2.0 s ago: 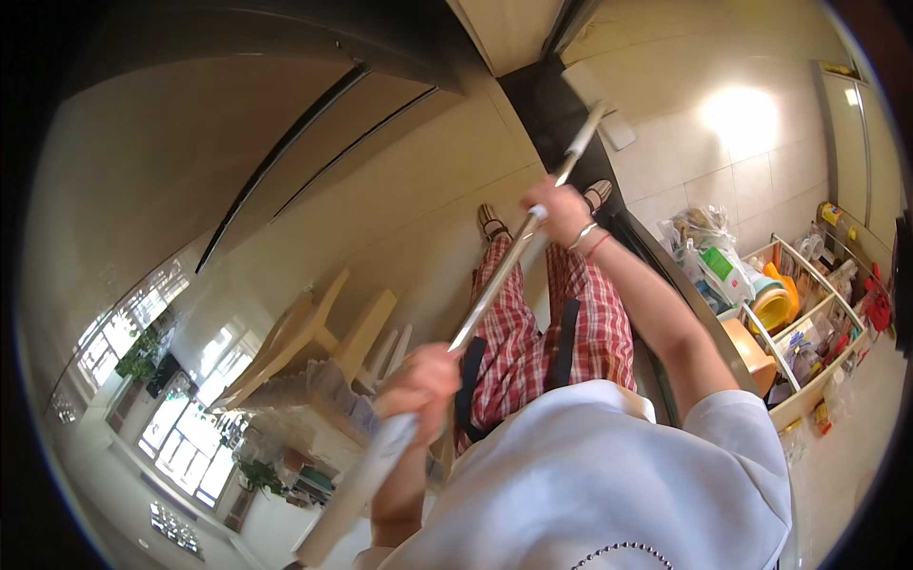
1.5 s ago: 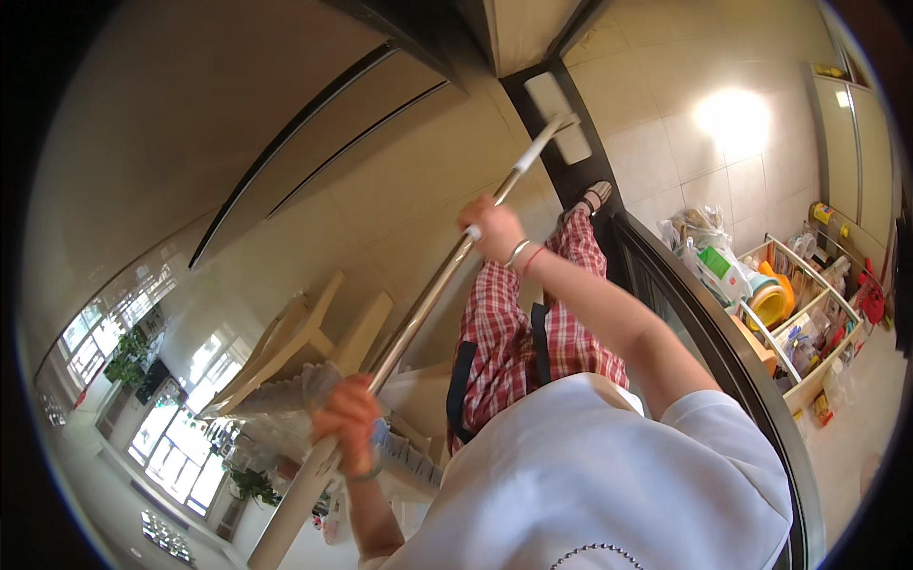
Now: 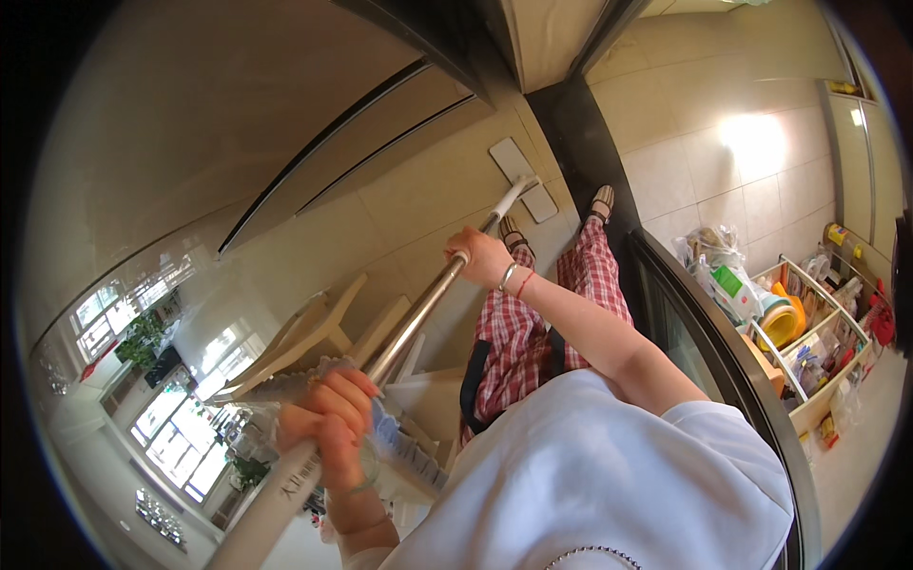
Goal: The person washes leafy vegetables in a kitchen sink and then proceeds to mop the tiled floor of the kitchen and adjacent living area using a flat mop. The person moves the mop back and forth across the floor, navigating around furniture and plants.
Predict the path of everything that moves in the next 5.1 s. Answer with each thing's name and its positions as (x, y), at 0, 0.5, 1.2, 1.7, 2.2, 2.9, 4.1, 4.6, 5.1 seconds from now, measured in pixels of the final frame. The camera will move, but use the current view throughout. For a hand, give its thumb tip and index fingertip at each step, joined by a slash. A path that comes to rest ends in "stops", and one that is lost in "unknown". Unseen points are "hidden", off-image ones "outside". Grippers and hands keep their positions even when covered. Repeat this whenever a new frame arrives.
flat mop with steel pole and white grip: (455, 265) (553, 210) (385, 300) (559, 217) (559, 251) (562, 287) (597, 400) (568, 385) (413, 319)
left hand: (340, 413)/(337, 435) (469, 392)/(458, 391) (288, 439)/(292, 451) (463, 349)/(456, 362) (456, 380)/(443, 381) (454, 417)/(443, 416) (586, 466)/(578, 460) (545, 442)/(539, 443) (321, 419)/(307, 424)
right hand: (455, 259)/(454, 255) (536, 213)/(548, 204) (407, 297)/(399, 290) (560, 216)/(556, 212) (544, 236)/(546, 236) (538, 255)/(539, 250) (579, 364)/(586, 372) (562, 351)/(562, 357) (425, 287)/(427, 286)

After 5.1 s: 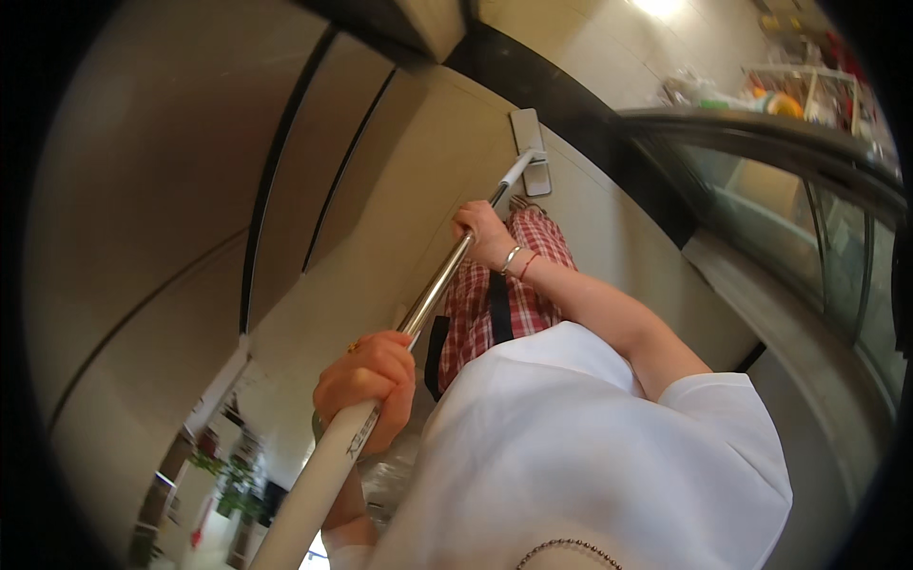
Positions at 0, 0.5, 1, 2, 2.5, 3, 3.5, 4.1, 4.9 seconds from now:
flat mop with steel pole and white grip: (465, 244) (415, 295) (470, 225) (314, 442) (251, 430) (244, 448) (235, 463) (232, 486) (212, 476)
left hand: (413, 379)/(397, 394) (420, 448)/(403, 459) (518, 365)/(497, 386) (296, 518)/(304, 523) (224, 477)/(229, 477) (217, 479)/(221, 478) (211, 479)/(215, 475) (214, 486)/(212, 483) (186, 472)/(180, 467)
right hand: (461, 236)/(463, 234) (439, 272)/(434, 273) (484, 208)/(487, 203) (343, 395)/(345, 390) (271, 394)/(272, 389) (262, 427)/(263, 416) (249, 456)/(249, 446) (226, 472)/(220, 471) (174, 446)/(163, 446)

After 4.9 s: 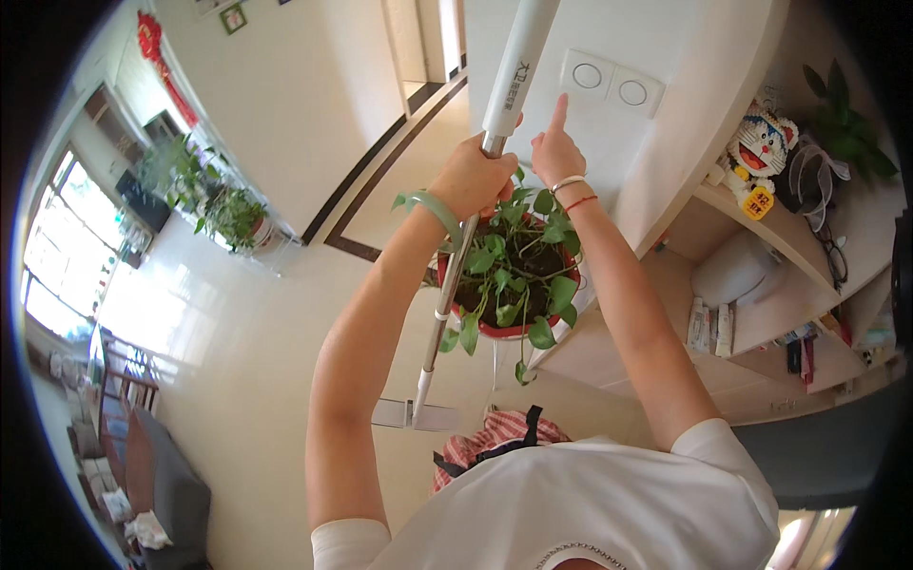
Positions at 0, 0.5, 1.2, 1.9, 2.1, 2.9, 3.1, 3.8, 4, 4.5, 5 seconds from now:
flat mop with steel pole and white grip: (444, 306) (455, 249) (457, 251) (430, 342) (455, 378) (706, 545) (723, 547) (788, 521) (790, 523) (792, 540) (794, 523)
left hand: (514, 161)/(516, 125) (535, 132)/(546, 105) (530, 132)/(546, 104) (508, 225)/(523, 203) (522, 323)/(542, 314) outside/(747, 566) outside/(758, 563) (822, 519)/(819, 512) (815, 524)/(816, 515) (809, 541)/(809, 536) (806, 528)/(805, 526)
right hand: (541, 142)/(571, 101) (573, 124)/(588, 84) (581, 117)/(595, 77) (453, 326)/(441, 308) (440, 371)/(450, 374) (665, 513)/(665, 519) (688, 520)/(688, 525) (761, 510)/(761, 512) (767, 516)/(767, 517) (777, 532)/(777, 534) (784, 514)/(784, 515)

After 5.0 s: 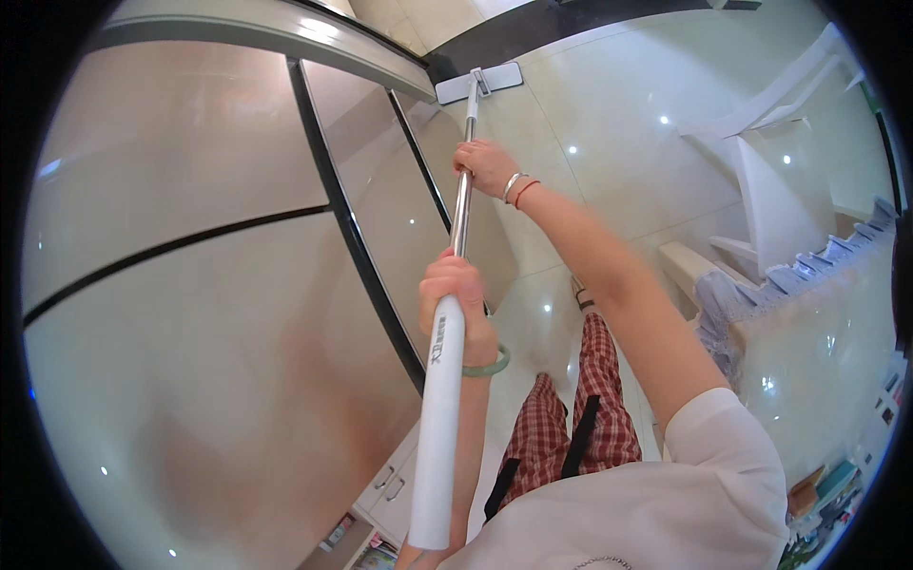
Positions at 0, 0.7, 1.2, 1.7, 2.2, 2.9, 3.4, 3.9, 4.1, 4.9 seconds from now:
flat mop with steel pole and white grip: (466, 181) (507, 234) (483, 312) (524, 306) (532, 297) (533, 340) (524, 444) (526, 407) (527, 345) (532, 429)
left hand: (469, 275)/(465, 287) (460, 334)/(474, 355) (460, 469)/(497, 448) (512, 395)/(529, 407) (526, 387)/(534, 405) (521, 436)/(524, 459) (499, 517)/(508, 529) (511, 485)/(516, 502) (518, 435)/(525, 456) (513, 504)/(511, 520)
right hand: (460, 170)/(463, 168) (490, 220)/(499, 223) (480, 298)/(486, 295) (519, 287)/(522, 277) (526, 245)/(526, 258) (531, 281)/(535, 292) (529, 394)/(535, 398) (526, 367)/(529, 368) (523, 302)/(525, 305) (533, 380)/(542, 381)

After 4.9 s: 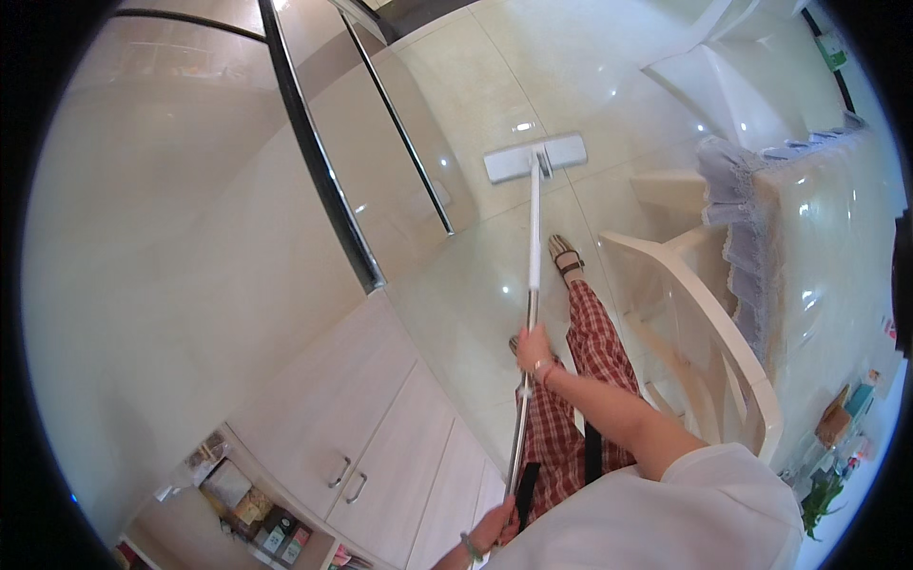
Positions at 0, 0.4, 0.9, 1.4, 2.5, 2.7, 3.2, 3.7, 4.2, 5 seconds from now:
flat mop with steel pole and white grip: (526, 390) (526, 405) (498, 184) (520, 342) (516, 237) (519, 359) (519, 375) (496, 209) (517, 423) (543, 199)
left hand: (513, 497)/(513, 520) (519, 525)/(520, 525) (509, 284)/(523, 317) (515, 455)/(521, 483) (522, 348)/(530, 379) (511, 474)/(513, 502) (510, 493)/(513, 513) (506, 312)/(519, 341) (501, 530)/(511, 547) (553, 308)/(558, 343)
right hand: (521, 328)/(532, 331) (520, 336)/(528, 347) (479, 166)/(484, 164) (511, 284)/(521, 290) (502, 201)/(507, 203) (507, 306)/(516, 313) (512, 315)/(521, 322) (483, 171)/(493, 177) (510, 369)/(520, 372) (524, 168)/(532, 175)

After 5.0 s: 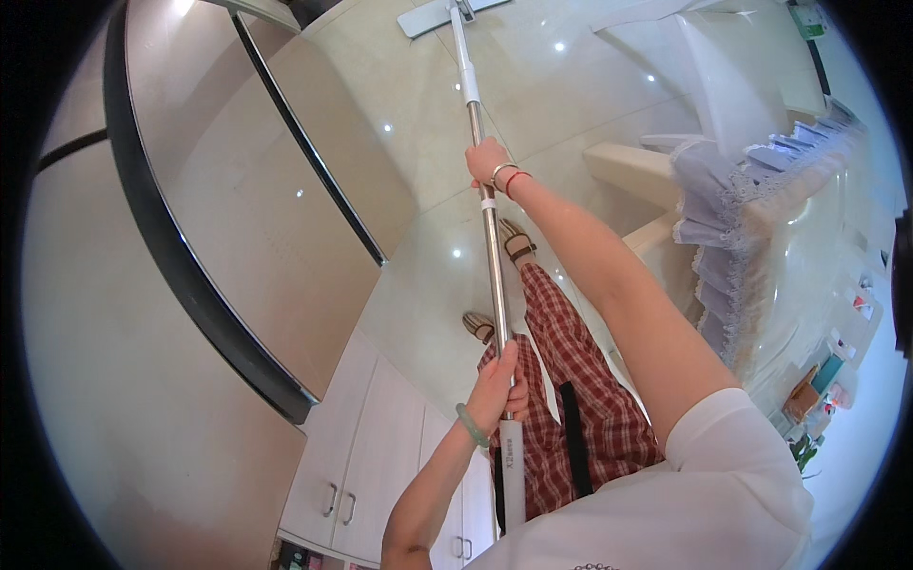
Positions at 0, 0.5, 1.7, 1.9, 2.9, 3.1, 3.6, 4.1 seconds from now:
flat mop with steel pole and white grip: (488, 205) (497, 418) (620, 201) (605, 228) (607, 266) (628, 233) (598, 305) (625, 207)
left hand: (507, 345)/(516, 381) (495, 521)/(504, 537) (603, 309)/(587, 341) (564, 349)/(545, 370) (573, 389)/(557, 412) (595, 360)/(584, 379) (567, 449)/(558, 462) (594, 309)/(580, 330)
right hand: (462, 158)/(473, 164) (488, 358)/(495, 361) (620, 158)/(615, 172) (608, 179)/(603, 197) (603, 216)/(604, 238) (626, 188)/(623, 203) (598, 242)/(599, 265) (634, 164)/(631, 177)

